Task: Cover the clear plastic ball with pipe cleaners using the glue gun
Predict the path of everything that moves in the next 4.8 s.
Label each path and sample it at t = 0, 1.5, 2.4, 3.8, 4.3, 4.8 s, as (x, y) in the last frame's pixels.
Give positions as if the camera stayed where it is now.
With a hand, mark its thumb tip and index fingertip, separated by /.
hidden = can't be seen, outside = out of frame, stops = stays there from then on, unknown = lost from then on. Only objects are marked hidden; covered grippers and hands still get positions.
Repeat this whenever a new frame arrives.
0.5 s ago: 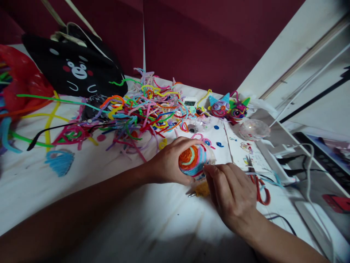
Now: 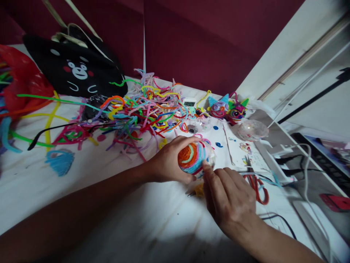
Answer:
left hand: (191, 176)/(201, 141) (190, 175)/(196, 139) (194, 166)/(195, 141) (195, 166)/(197, 143) (188, 166)/(195, 142) (188, 171)/(201, 146)
right hand: (208, 181)/(202, 167) (207, 176)/(200, 162) (209, 182)/(197, 164) (210, 183)/(195, 166) (209, 181)/(200, 165) (202, 160)/(208, 141)

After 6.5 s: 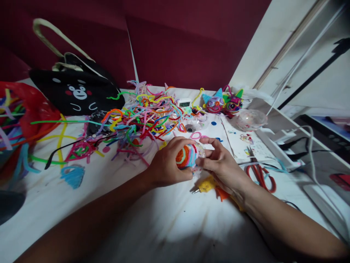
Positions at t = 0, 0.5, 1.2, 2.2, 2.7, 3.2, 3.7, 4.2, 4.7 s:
clear plastic ball with colorful pipe cleaner spiral: (189, 156) (189, 155) (189, 156) (205, 169) (212, 172) (209, 175) (210, 177) (211, 174) (212, 168)
left hand: (187, 169)/(196, 145) (188, 167)/(194, 143) (187, 167)/(194, 143) (196, 180)/(209, 154) (206, 184)/(219, 156) (199, 187)/(219, 160) (200, 189)/(224, 165) (200, 188)/(225, 169) (201, 184)/(223, 161)
right hand: (195, 164)/(202, 142) (196, 165)/(201, 140) (197, 167)/(200, 141) (214, 187)/(220, 153) (224, 194)/(229, 156) (231, 183)/(226, 151) (229, 187)/(226, 153) (228, 182)/(221, 165) (228, 182)/(224, 169)

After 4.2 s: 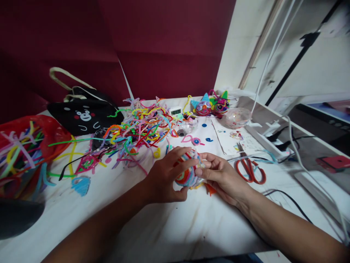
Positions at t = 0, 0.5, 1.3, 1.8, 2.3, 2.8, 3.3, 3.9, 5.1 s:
clear plastic ball with colorful pipe cleaner spiral: (188, 169) (188, 164) (184, 162) (184, 164) (177, 157) (175, 155) (174, 155) (178, 159) (180, 167)
yellow hot glue gun: (205, 185) (205, 185) (205, 185) (205, 185) (205, 185) (207, 178) (213, 159) (224, 153) (228, 168)
left hand: (183, 184)/(199, 163) (184, 180)/(195, 157) (190, 175)/(187, 153) (186, 176)/(188, 156) (179, 165)/(178, 148) (178, 163)/(178, 148) (177, 164)/(177, 148) (181, 170)/(180, 150) (183, 177)/(187, 158)
right hand: (196, 173)/(196, 161) (195, 173)/(198, 163) (188, 173)/(188, 165) (189, 176)/(188, 170) (207, 172)/(205, 167) (222, 192)/(222, 191) (226, 172)/(223, 166) (222, 170)/(227, 157) (227, 181)/(227, 170)

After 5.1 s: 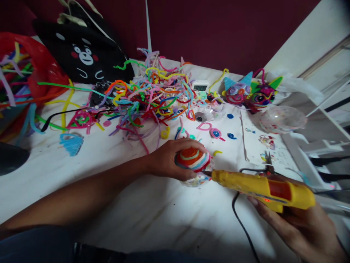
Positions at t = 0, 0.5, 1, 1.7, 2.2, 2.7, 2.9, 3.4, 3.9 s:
yellow hot glue gun: (262, 188) (260, 201) (262, 201) (259, 202) (257, 202) (265, 197) (264, 199) (262, 204) (262, 203)
right hand: (252, 201)/(255, 187) (247, 208)/(242, 190) (250, 210)/(246, 190) (249, 212)/(245, 193) (250, 211)/(244, 194) (255, 207)/(249, 190) (254, 209)/(250, 191) (252, 216)/(249, 193) (252, 209)/(248, 191)

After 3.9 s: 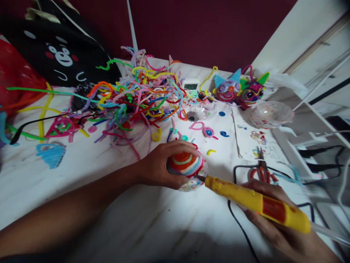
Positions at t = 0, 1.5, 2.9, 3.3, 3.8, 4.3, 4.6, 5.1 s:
clear plastic ball with colorful pipe cleaner spiral: (187, 167) (188, 168) (185, 156) (184, 155) (188, 164) (187, 169) stops
yellow hot glue gun: (256, 203) (252, 206) (270, 176) (220, 183) (222, 218) stops
left hand: (188, 183)/(200, 158) (189, 184)/(201, 160) (184, 172)/(192, 144) (181, 166)/(192, 142) (184, 176)/(200, 152) (186, 182)/(203, 158) stops
right hand: (247, 209)/(243, 191) (243, 213)/(237, 195) (250, 194)/(243, 188) (225, 197)/(225, 197) (214, 185)/(212, 182) (214, 179)/(213, 182) (211, 175)/(211, 179) (204, 180)/(220, 145)

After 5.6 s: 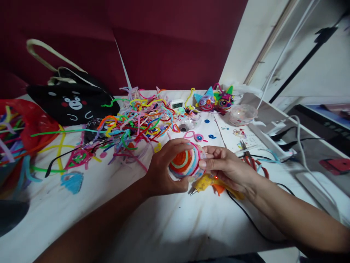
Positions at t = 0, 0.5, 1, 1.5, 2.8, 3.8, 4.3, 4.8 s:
left hand: (185, 176)/(194, 149) (185, 176)/(193, 146) (185, 173)/(189, 143) (189, 169)/(190, 147) (188, 170)/(189, 149) (188, 173)/(190, 151) (186, 175)/(190, 152) (183, 169)/(181, 148)
right hand: (199, 167)/(198, 159) (198, 169)/(199, 158) (195, 167)/(197, 157) (192, 167)/(195, 159) (191, 172)/(196, 160) (194, 176)/(198, 162) (194, 176)/(196, 163) (194, 165)/(191, 159)

